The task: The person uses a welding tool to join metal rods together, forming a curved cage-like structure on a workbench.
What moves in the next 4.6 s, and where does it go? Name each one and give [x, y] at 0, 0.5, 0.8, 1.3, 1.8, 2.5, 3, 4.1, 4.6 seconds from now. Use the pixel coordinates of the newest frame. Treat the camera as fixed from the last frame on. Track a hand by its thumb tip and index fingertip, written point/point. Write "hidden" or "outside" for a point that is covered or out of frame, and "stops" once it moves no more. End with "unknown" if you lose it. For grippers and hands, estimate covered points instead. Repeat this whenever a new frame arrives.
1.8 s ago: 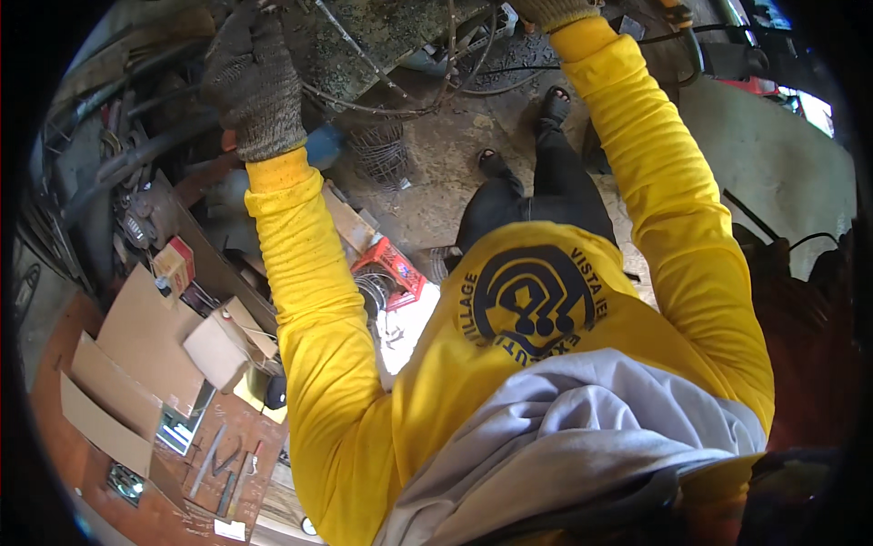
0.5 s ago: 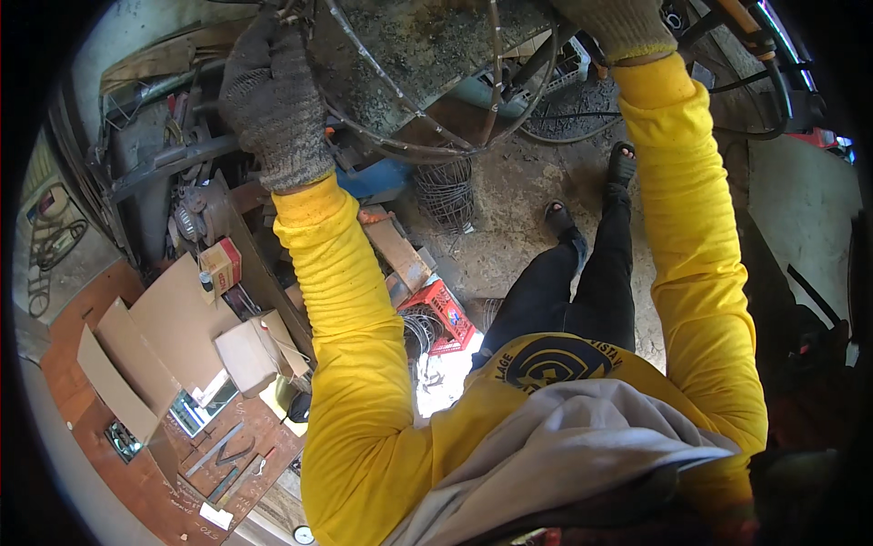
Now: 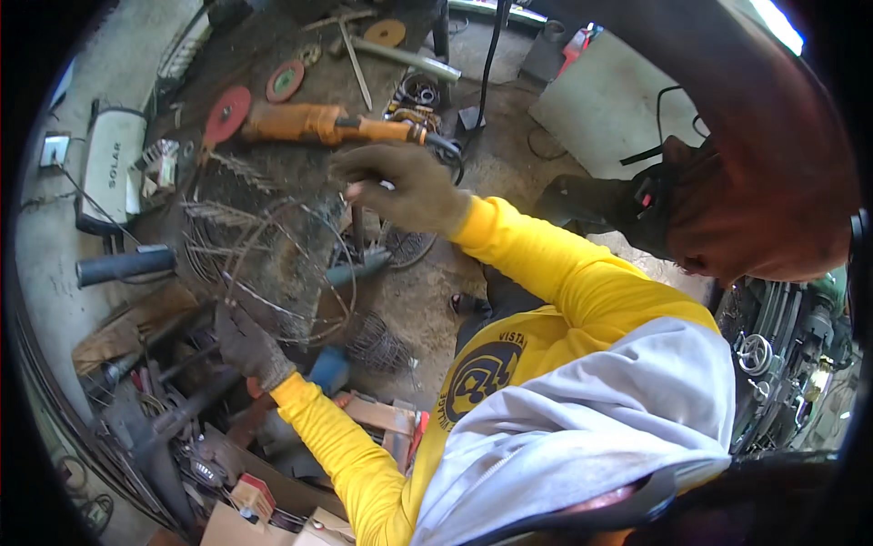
welding electrode holder with rod: hidden hidden hidden outside outside outside outside [321, 19] [324, 21]
left hand: [233, 306]/[220, 301] [239, 314]/[226, 308] [240, 301]/[231, 296] [243, 305]/[232, 297] [238, 316]/[231, 311] [247, 308]/[233, 299] [248, 304]/[233, 292] [248, 315]/[231, 301] [254, 310]/[236, 301]
right hand: [355, 186]/[347, 156] outside outside [506, 3]/outside outside outside [399, 5]/outside [364, 54]/[348, 25] [367, 55]/[350, 27]

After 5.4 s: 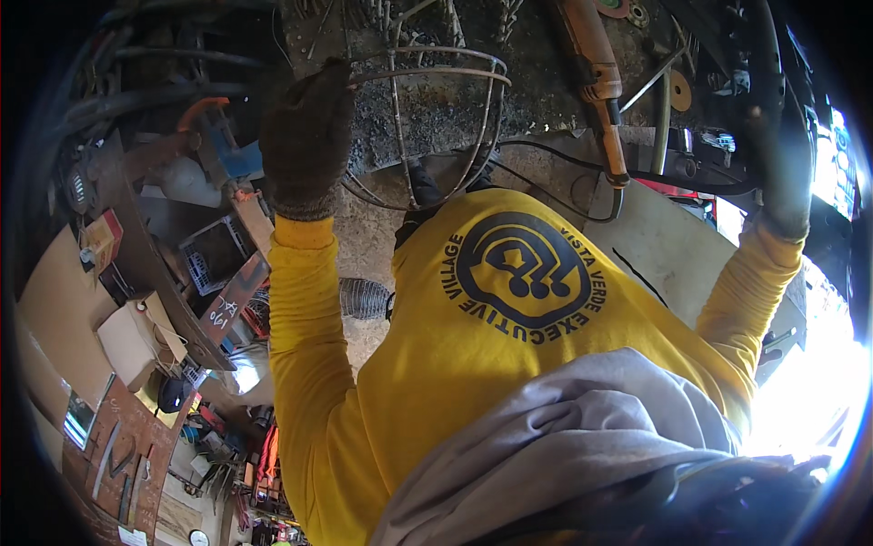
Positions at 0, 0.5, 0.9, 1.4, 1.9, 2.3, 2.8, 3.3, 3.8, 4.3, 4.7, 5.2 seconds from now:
curved metal rod cage: [420, 123] [420, 123] [420, 123] [419, 122] [419, 122] [419, 121] [420, 120] [418, 119] [419, 120] [415, 120] [412, 121] [418, 103]
welding electrode holder with rod: [764, 61] [746, 45] [742, 45] [745, 45] [753, 47] [758, 52] hidden [732, 91] [741, 93] [731, 100] [742, 84] [754, 63]
left hand: [346, 90]/[343, 63] [350, 91]/[346, 62] [350, 88]/[346, 63] [346, 90]/[344, 61] [348, 90]/[344, 61] [348, 88]/[344, 61] [343, 88]/[343, 61] [350, 85]/[343, 59] [346, 83]/[342, 55] [338, 89]/[333, 62] [314, 90]/[308, 65] [336, 73]/[332, 46]
right hand: [745, 104]/[750, 70] [735, 83]/[735, 57] [729, 74]/[727, 48] [733, 72]/[734, 40] [741, 80]/[750, 39] [743, 86]/[758, 42] [776, 121]/[798, 84] [726, 160]/[755, 118] [720, 162]/[749, 126] [718, 164]/[748, 131] [755, 165]/[785, 141] [726, 123]/[746, 80]

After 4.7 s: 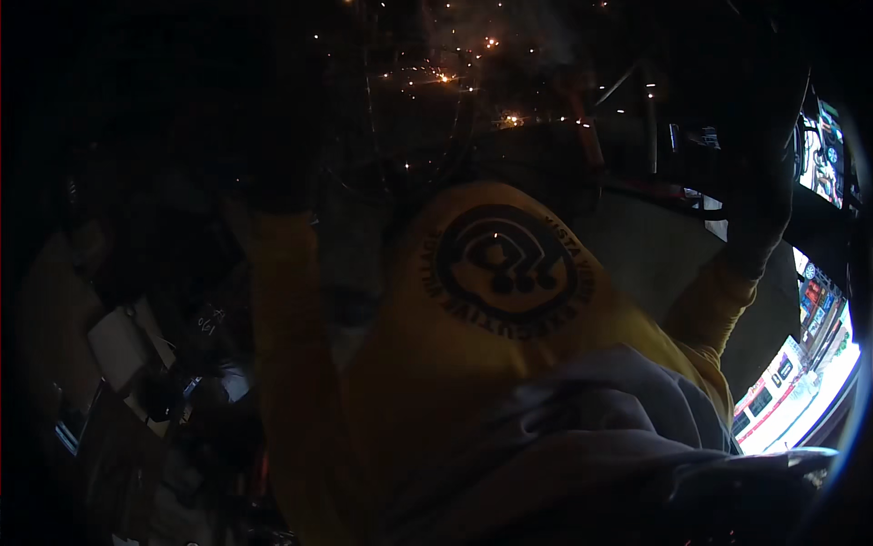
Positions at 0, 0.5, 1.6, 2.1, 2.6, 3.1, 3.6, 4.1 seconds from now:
curved metal rod cage: [402, 116] [408, 99] [432, 99] [414, 106] [418, 109] [417, 110] [415, 111] [405, 117]
welding electrode holder with rod: [720, 78] [732, 57] [741, 158] [728, 129] [703, 94] [695, 69] [676, 53] [668, 56]
left hand: [308, 84]/[304, 58] [330, 68]/[328, 41] [335, 73]/[332, 45] [344, 60]/[339, 35] [337, 73]/[336, 49] [333, 72]/[334, 47] [329, 76]/[332, 49] [321, 80]/[316, 57]
right hand: [735, 154]/[763, 129] [705, 114]/[724, 74] [706, 144]/[717, 120] [699, 161]/[722, 126] [680, 137]/[697, 101] [675, 119]/[683, 88] [665, 108]/[670, 78] [655, 108]/[647, 89]

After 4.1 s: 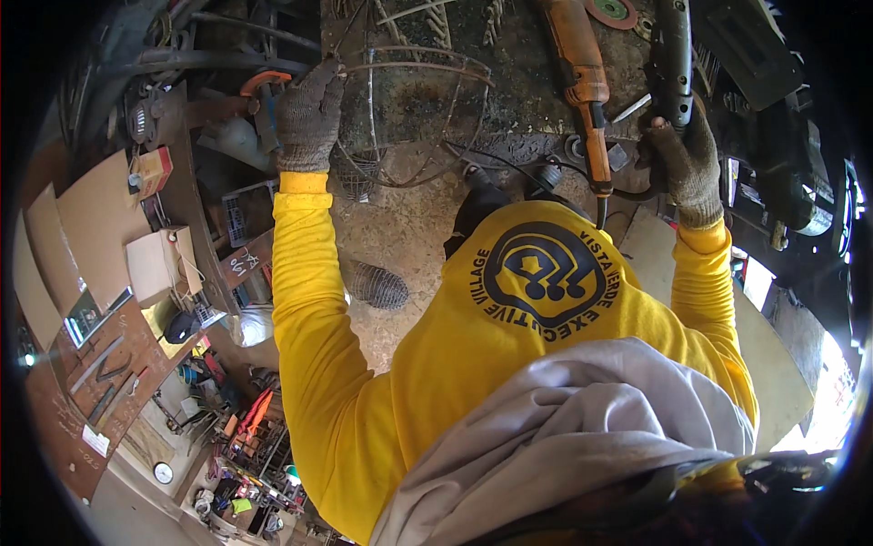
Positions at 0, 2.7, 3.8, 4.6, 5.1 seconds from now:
curved metal rod cage: [409, 113] [381, 102] [397, 113] stops
welding electrode holder with rod: [671, 61] [651, 56] [696, 108] [673, 90] [667, 88]
left hand: [340, 77]/[338, 59] [301, 90]/[289, 74] [331, 77]/[325, 59] [329, 79]/[322, 64] [325, 87]/[316, 71]
right hand: [652, 118]/[652, 101] [625, 131]/[634, 89] [641, 159]/[641, 143] [638, 150]/[639, 128] [632, 149]/[636, 133]

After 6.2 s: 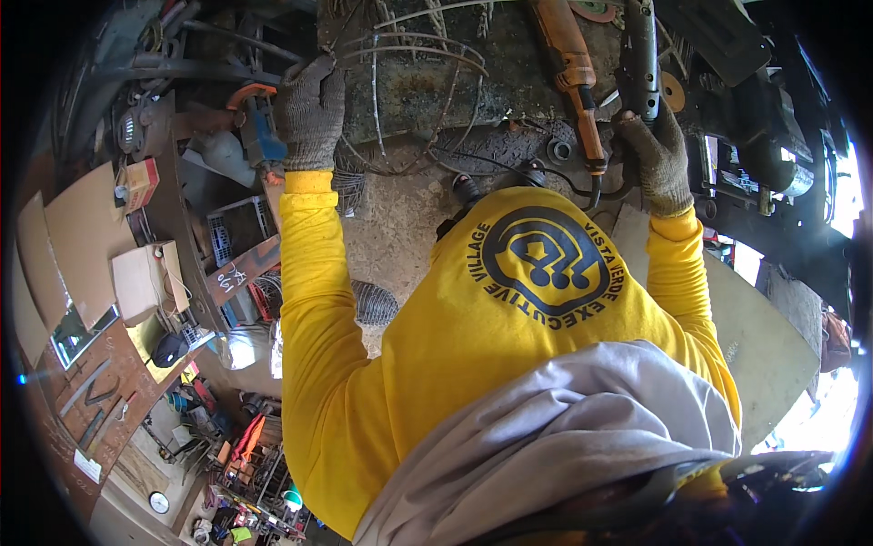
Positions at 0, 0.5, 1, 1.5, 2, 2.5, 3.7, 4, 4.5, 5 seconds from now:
welding electrode holder with rod: [642, 57] [644, 56] [645, 57] [647, 51] [645, 47] [661, 45] [646, 50] [641, 49] [658, 50] [646, 51]
left hand: [338, 74]/[331, 57] [333, 76]/[331, 59] [332, 76]/[329, 60] [329, 79]/[328, 62] [334, 78]/[327, 60] [323, 86]/[314, 75] [334, 72]/[332, 58] [308, 86]/[302, 74] [327, 80]/[315, 61] [331, 69]/[330, 55]
right hand: [625, 112]/[623, 103] [625, 115]/[626, 100] [628, 113]/[628, 99] [634, 107]/[633, 88] [633, 105]/[633, 82] [644, 101]/[642, 88] [632, 104]/[634, 97] [629, 106]/[628, 77] [636, 113]/[637, 89] [632, 102]/[632, 91]

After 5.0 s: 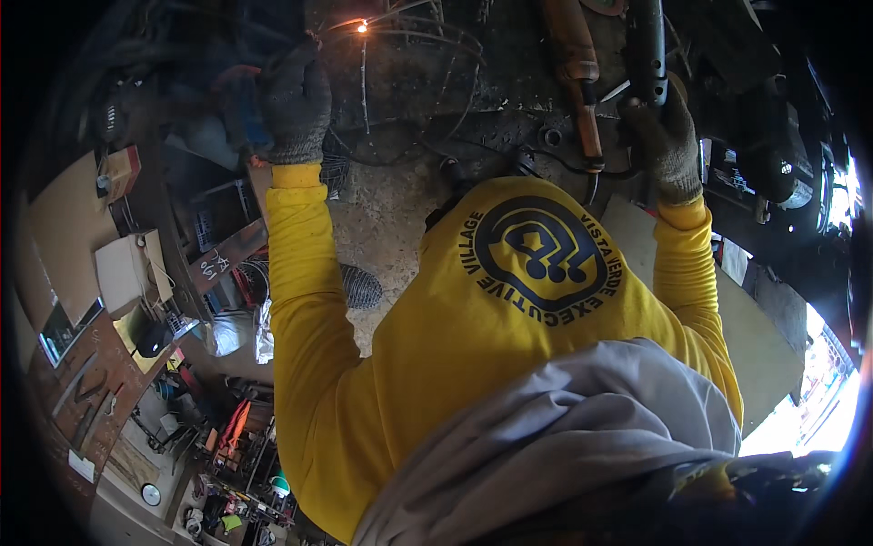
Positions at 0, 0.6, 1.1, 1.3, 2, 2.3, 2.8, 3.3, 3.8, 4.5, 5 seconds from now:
welding electrode holder with rod: [648, 48] [643, 48] [663, 50] [671, 50] [641, 55] [640, 55] [642, 56] [656, 57] [642, 56] [639, 55] [649, 57]
left hand: [317, 52]/[316, 38] [296, 72]/[287, 57] [320, 57]/[311, 45] [320, 55]/[311, 48] [341, 179]/[335, 177] [406, 239]/[403, 245] [404, 238]/[394, 228] [401, 241]/[400, 237] [395, 255]/[402, 249] [398, 259]/[404, 253] [402, 247]/[400, 242]

